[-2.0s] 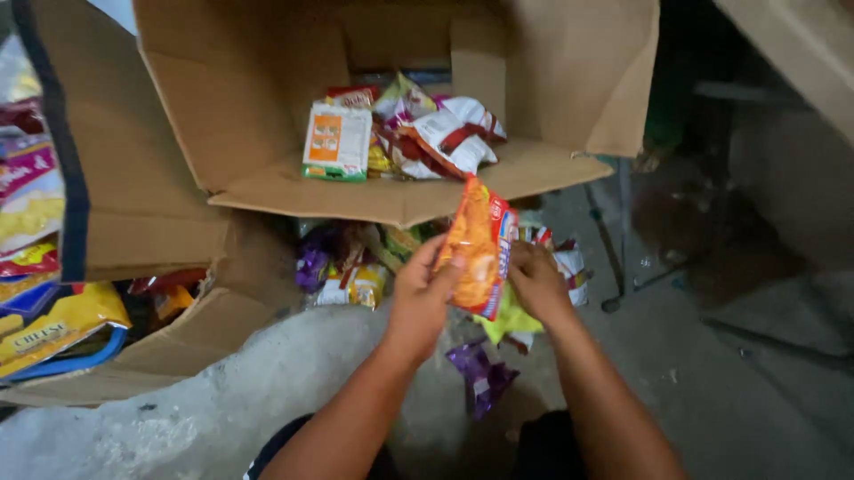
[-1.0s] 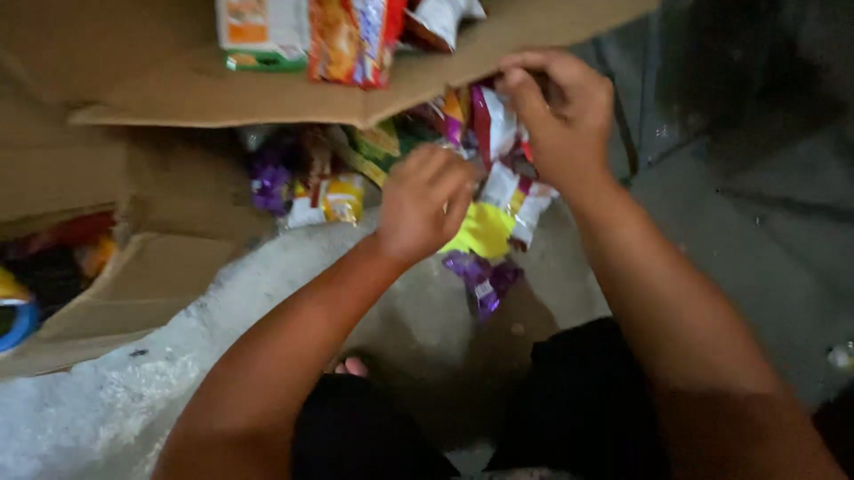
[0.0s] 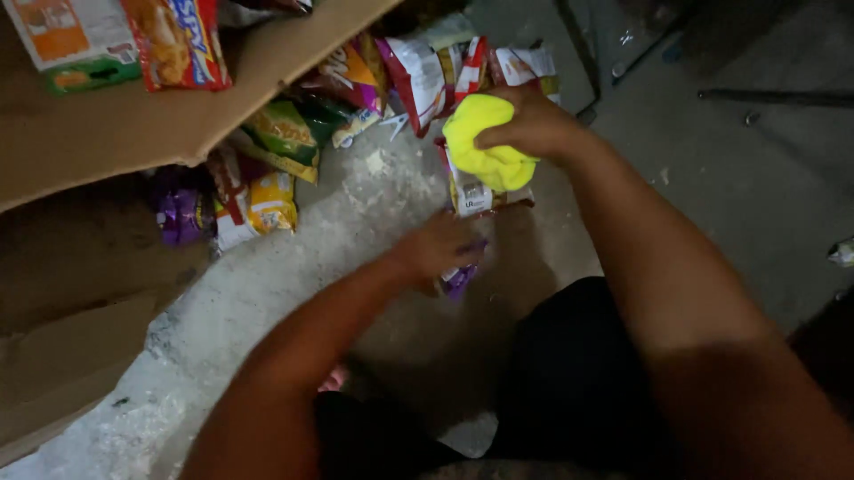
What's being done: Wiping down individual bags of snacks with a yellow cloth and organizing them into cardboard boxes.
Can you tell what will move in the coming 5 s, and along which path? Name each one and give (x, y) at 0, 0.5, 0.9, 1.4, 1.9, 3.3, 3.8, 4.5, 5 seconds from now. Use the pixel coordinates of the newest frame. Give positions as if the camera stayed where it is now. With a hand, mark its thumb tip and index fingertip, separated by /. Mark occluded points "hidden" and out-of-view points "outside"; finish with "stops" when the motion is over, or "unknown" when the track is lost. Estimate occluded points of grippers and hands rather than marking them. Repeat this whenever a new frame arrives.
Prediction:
yellow cloth: (486, 141) (515, 121) (437, 179) (407, 166) (437, 144) (414, 225) (396, 230) (377, 235) (377, 235)
purple Pillows snack bag: (462, 269) (406, 195) (384, 176) (429, 245) (379, 164) (370, 147) (376, 208) outside (127, 56)
left hand: (446, 284)/(491, 225) (411, 215)/(416, 141) (395, 175)/(375, 125) (417, 198)/(424, 167) (366, 169)/(341, 114) (354, 178)/(388, 156) (375, 183)/(323, 127) (156, 10)/outside (384, 207)/(370, 196)
right hand: (479, 145)/(471, 112) (510, 141)/(496, 67) (414, 173)/(423, 131) (383, 192)/(383, 150) (413, 165)/(434, 114) (382, 257)/(368, 212) (402, 254)/(402, 142) (226, 11)/outside (367, 137)/(354, 124)

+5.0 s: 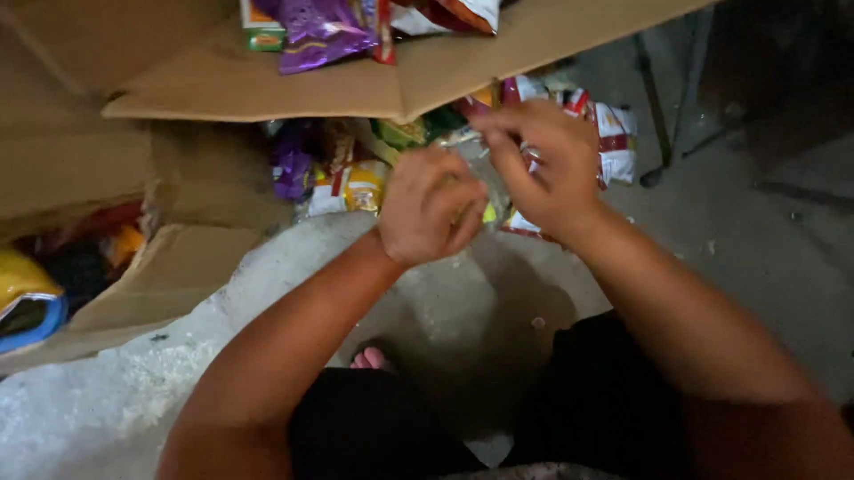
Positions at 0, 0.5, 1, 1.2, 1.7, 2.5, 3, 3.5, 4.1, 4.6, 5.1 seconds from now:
yellow cloth: (490, 212) (477, 234) (614, 170) (607, 176) (577, 174) (617, 125) (557, 113) (426, 180) (424, 218) (590, 124) (447, 209)
red and white Nova chip bag: (526, 213) (526, 213) (540, 215) (538, 228) (569, 253) (455, 189) (469, 152) (506, 89) (448, 110) (478, 184) (431, 113)
left hand: (481, 201)/(480, 185) (475, 218)/(477, 194) (542, 177)/(508, 156) (538, 230)/(496, 200) (555, 227)/(566, 217) (463, 246)/(455, 162) (472, 201)/(450, 122) (474, 202)/(446, 131) (401, 143)/(424, 124) (388, 131)/(406, 97) (405, 144)/(447, 130)
right hand: (493, 135)/(484, 123) (521, 232)/(526, 180) (616, 165)/(640, 138) (614, 158)/(633, 138) (570, 167)/(575, 143) (595, 118)/(617, 81) (531, 102)/(560, 59) (403, 232)/(416, 140) (407, 246)/(411, 206) (573, 111)/(554, 56) (412, 217)/(436, 155)

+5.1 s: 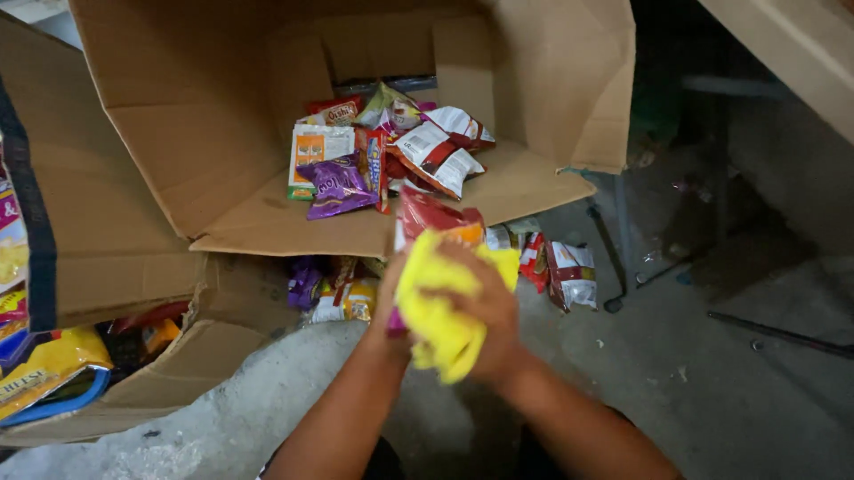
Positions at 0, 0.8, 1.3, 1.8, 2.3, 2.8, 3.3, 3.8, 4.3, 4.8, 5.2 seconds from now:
yellow cloth: (443, 307) (478, 277) (466, 338) (466, 338) (466, 338) (484, 317) (485, 322) (479, 281) (533, 242) (583, 266) (585, 247)
red and white Nova chip bag: (435, 233) (440, 286) (404, 244) (349, 140) (315, 141) stops
orange Ding Dong snack bag: (346, 301) (346, 301) (346, 301) (346, 301) (346, 301) (346, 301) (373, 311) (451, 328) (487, 268) (467, 214) (526, 245)
left hand: (414, 255)/(447, 246) (425, 292)/(442, 241) (366, 246)/(409, 206) (280, 134)/(287, 134) (323, 171)/(322, 161) (374, 333)/(372, 290) (370, 324)/(373, 310) (438, 294)/(440, 291) (472, 246)/(477, 240) (419, 188)/(416, 166) (475, 221)/(456, 181)
right hand: (418, 312)/(436, 272) (462, 274)/(467, 243) (484, 276)/(495, 232) (362, 173)/(382, 101) (344, 176)/(337, 163) (453, 351)/(439, 304) (461, 327)/(459, 311) (462, 290)/(473, 260) (500, 264)/(527, 228) (595, 269)/(597, 247) (536, 251)/(558, 223)

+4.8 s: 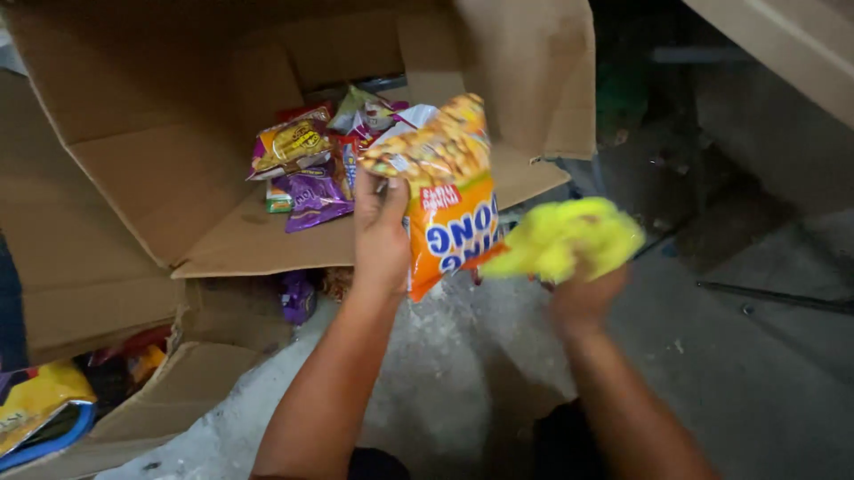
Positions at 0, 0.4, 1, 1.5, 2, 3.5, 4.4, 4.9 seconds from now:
yellow cloth: (567, 240) (566, 219) (554, 208) (449, 302) (551, 195) (431, 306) (439, 323) (450, 278)
orange Ding Dong snack bag: (440, 193) (504, 220) (512, 276) (422, 188) (485, 262) (290, 155) (304, 179) (304, 179)
red and white peanut packet: (338, 283) (338, 283) (338, 283) (338, 283) (338, 283) (338, 283) (403, 311) (437, 325)
left hand: (390, 173)/(386, 151) (452, 202)/(430, 163) (497, 252)/(511, 232) (382, 177)/(434, 174) (464, 251)/(506, 233) (326, 141)/(304, 113) (369, 300)/(373, 284) (435, 282)/(436, 279)
right hand: (579, 241)/(580, 219) (517, 228)/(538, 197) (534, 210)/(536, 185) (438, 315)/(445, 287) (533, 209)/(537, 182) (336, 154)/(327, 146) (438, 345)/(435, 304) (439, 288)/(443, 263)

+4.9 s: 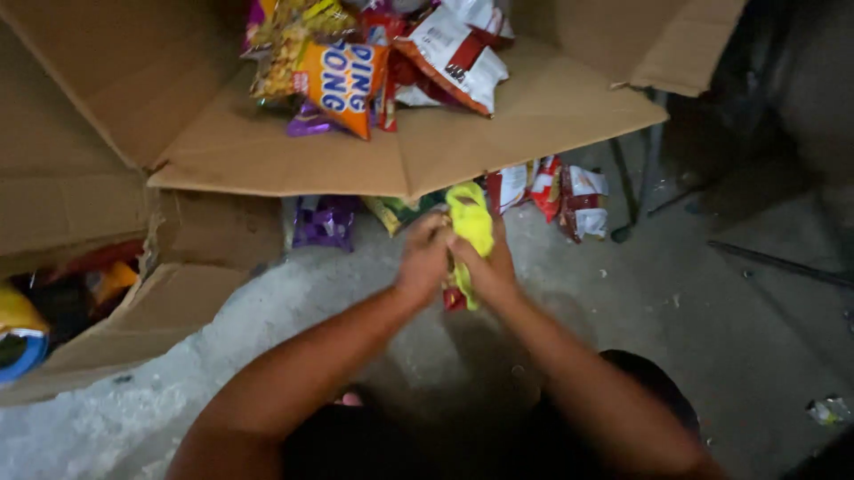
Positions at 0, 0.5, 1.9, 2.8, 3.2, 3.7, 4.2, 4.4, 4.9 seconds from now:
yellow cloth: (468, 229) (507, 213) (494, 239) (510, 270) stops
orange Ding Dong snack bag: (324, 80) (324, 80) (324, 80) (324, 80) (305, 69) (275, 78) outside stops
red and white peanut packet: (452, 283) (745, 256) (572, 147) (434, 59) (349, 8) (363, 32) outside outside hidden
large open cardboard box: (374, 87) (374, 87) (374, 87) (374, 87) (374, 87) (374, 87) outside outside outside
left hand: (450, 233)/(450, 229) (644, 299)/(621, 298) (510, 140)/(564, 161) (437, 58)/(420, 10) (367, 93)/(326, 18) (340, 124)/(341, 75) (306, 116)/(311, 117) (276, 43)/(283, 31) (339, 141)/(339, 116)
right hand: (458, 241)/(463, 212) (578, 189)/(544, 168) (498, 243)/(525, 214) (544, 160)/(587, 61) (359, 81)/(350, 6) (356, 154)/(354, 115) (462, 83)/(465, 75) (451, 38)/outside (450, 23)/outside

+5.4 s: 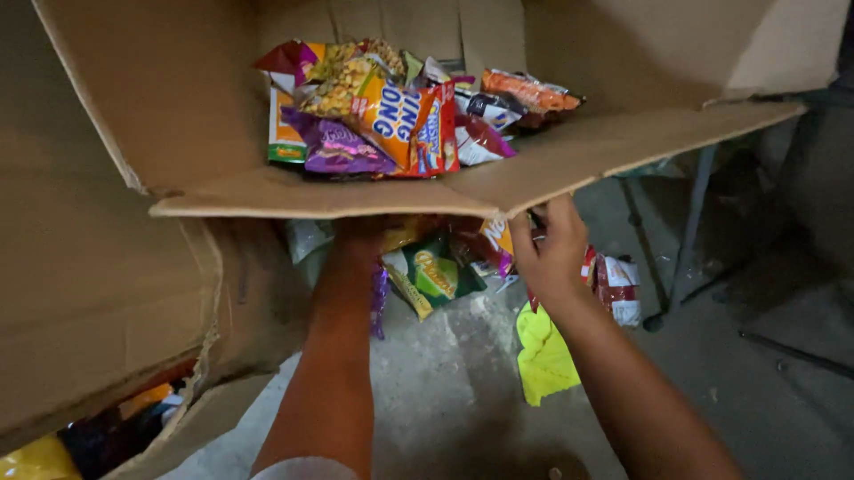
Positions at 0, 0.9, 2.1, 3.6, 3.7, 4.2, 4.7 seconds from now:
yellow cloth: (547, 355) (564, 339) (566, 388) (541, 353) (543, 371) (513, 248) (471, 199)
large open cardboard box: (427, 93) (419, 157) (437, 77) (420, 104) (416, 93) (397, 106) (381, 55)
pink and orange Mentos bag: (400, 236) (426, 338) (429, 378) stops
left hand: (407, 214)/(396, 181) (433, 285)/(435, 266) (388, 229)/(359, 219) (433, 237)/(443, 194) (429, 218)/(437, 175) (496, 188)/(428, 144) (450, 111)/(386, 63)
right hand: (516, 206)/(531, 192) (527, 312)/(549, 299) (558, 187)/(583, 160) (531, 360)/(514, 349) (534, 365)/(512, 347) (533, 249)/(546, 220) (476, 181)/(497, 159)

